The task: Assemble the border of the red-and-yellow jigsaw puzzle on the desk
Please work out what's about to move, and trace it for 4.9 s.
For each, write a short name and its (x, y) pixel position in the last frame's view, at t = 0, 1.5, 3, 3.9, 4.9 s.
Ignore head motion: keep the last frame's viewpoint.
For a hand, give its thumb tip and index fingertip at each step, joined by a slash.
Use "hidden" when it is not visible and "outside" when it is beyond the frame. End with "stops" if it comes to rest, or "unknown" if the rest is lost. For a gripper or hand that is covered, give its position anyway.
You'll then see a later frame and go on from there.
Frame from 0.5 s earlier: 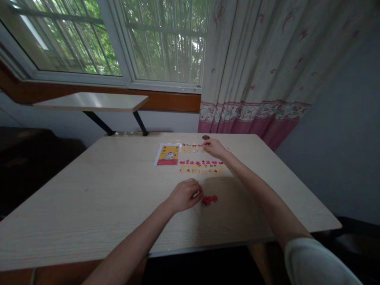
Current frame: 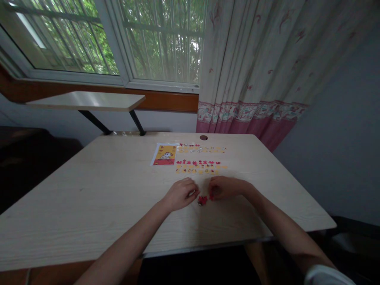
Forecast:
red puzzle piece: (211, 197) (200, 182) (206, 143) (202, 146) (202, 146)
red puzzle piece: (205, 199) (205, 199) (205, 199) (205, 199) (201, 186)
left hand: (197, 193)/(195, 195) (194, 182)/(195, 185) (195, 192)/(195, 195) (196, 194)/(196, 195) (197, 187)/(198, 190)
right hand: (214, 199)/(212, 197) (204, 182)/(203, 182) (208, 143)/(207, 144) (206, 174)/(204, 174) (205, 187)/(204, 185)

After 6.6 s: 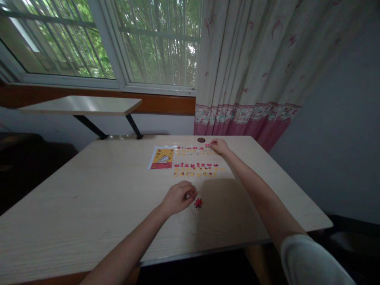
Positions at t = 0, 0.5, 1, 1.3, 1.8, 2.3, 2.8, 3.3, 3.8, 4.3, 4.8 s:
red puzzle piece: (198, 203) (198, 203) (198, 203) (198, 203) (198, 203) (198, 203) (202, 198) (199, 193) (198, 187) (199, 188) (206, 176)
right hand: (210, 146)/(210, 146) (207, 147)/(207, 147) (202, 147)/(203, 147) (209, 146)/(209, 146) (208, 146)/(208, 147) (204, 206)/(199, 203) (206, 201)/(202, 199) (204, 195)/(201, 194) (203, 187)/(203, 187) (204, 187)/(203, 187) (210, 177)/(209, 177)

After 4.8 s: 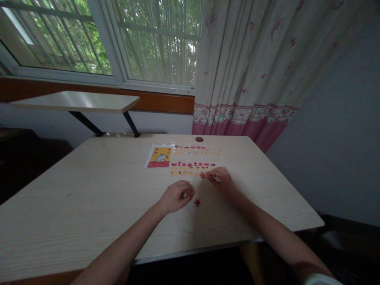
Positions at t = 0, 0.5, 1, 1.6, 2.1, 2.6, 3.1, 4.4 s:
red puzzle piece: (203, 175) (219, 163) stops
red puzzle piece with dark markings: (197, 203) (197, 203) (197, 203) (198, 201) (196, 189) (196, 190) (212, 169) (210, 146)
left hand: (191, 194)/(192, 196) (192, 194)/(191, 196) (192, 196)/(193, 196) (196, 203)/(198, 202) (193, 190)/(193, 186) (194, 192)/(194, 183) (193, 195)/(194, 194) (192, 194)/(189, 197)
right hand: (207, 176)/(206, 177) (221, 163)/(221, 164) (222, 164)/(221, 165) (203, 187)/(201, 187) (199, 191)/(198, 190) (199, 191)/(198, 190) (214, 170)/(212, 169) (212, 145)/(212, 146)

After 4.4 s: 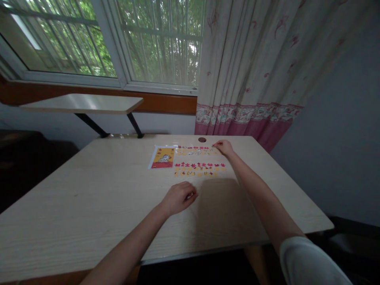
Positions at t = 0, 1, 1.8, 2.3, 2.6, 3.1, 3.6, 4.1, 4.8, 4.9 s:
left hand: (196, 195)/(193, 198) (196, 195)/(193, 198) (169, 169)/(169, 169) (156, 171)/(159, 170) (156, 174)/(158, 170) (155, 174)/(157, 172) (155, 174)/(157, 172) (178, 182)/(181, 179) (178, 179)/(177, 175) (176, 177)/(175, 174)
right hand: (215, 146)/(215, 146) (212, 149)/(213, 148) (228, 167)/(226, 167) (229, 169)/(227, 169) (229, 169)/(227, 169) (229, 169)/(227, 170) (229, 169)/(227, 169) (223, 173)/(221, 173) (212, 180)/(208, 176) (212, 180)/(209, 176)

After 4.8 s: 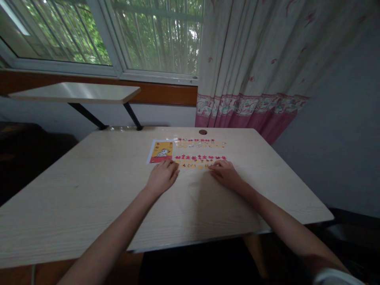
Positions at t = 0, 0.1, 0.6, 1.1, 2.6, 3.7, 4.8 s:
yellow-and-red puzzle piece: (195, 161) (195, 161) (195, 161) (196, 161) (200, 181) (199, 178) (185, 180)
left hand: (178, 171)/(177, 167) (176, 170)/(175, 166) (173, 169)/(172, 167) (173, 169)/(172, 168) (198, 183)/(199, 185) (195, 181)/(198, 174) (182, 180)/(184, 176)
right hand: (212, 173)/(209, 168) (213, 173)/(209, 168) (208, 164)/(207, 163) (197, 160)/(198, 159) (201, 181)/(203, 180) (203, 179)/(202, 175) (228, 155)/(227, 154)

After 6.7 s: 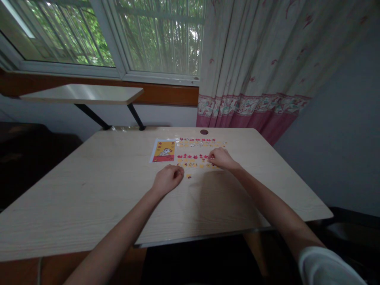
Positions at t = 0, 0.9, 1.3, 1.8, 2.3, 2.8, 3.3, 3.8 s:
yellow-and-red puzzle piece: (209, 160) (203, 174) (202, 177) (202, 178) (215, 167) (211, 175) stops
left hand: (181, 174)/(182, 174) (200, 176)/(200, 176) (198, 176)/(199, 178) (197, 176)/(198, 179) (182, 174)/(183, 173) (190, 177)/(191, 176) stops
right hand: (210, 160)/(210, 161) (204, 173)/(207, 172) (203, 176)/(204, 175) (206, 180)/(204, 177) (217, 169)/(216, 166) (214, 175)/(213, 173) stops

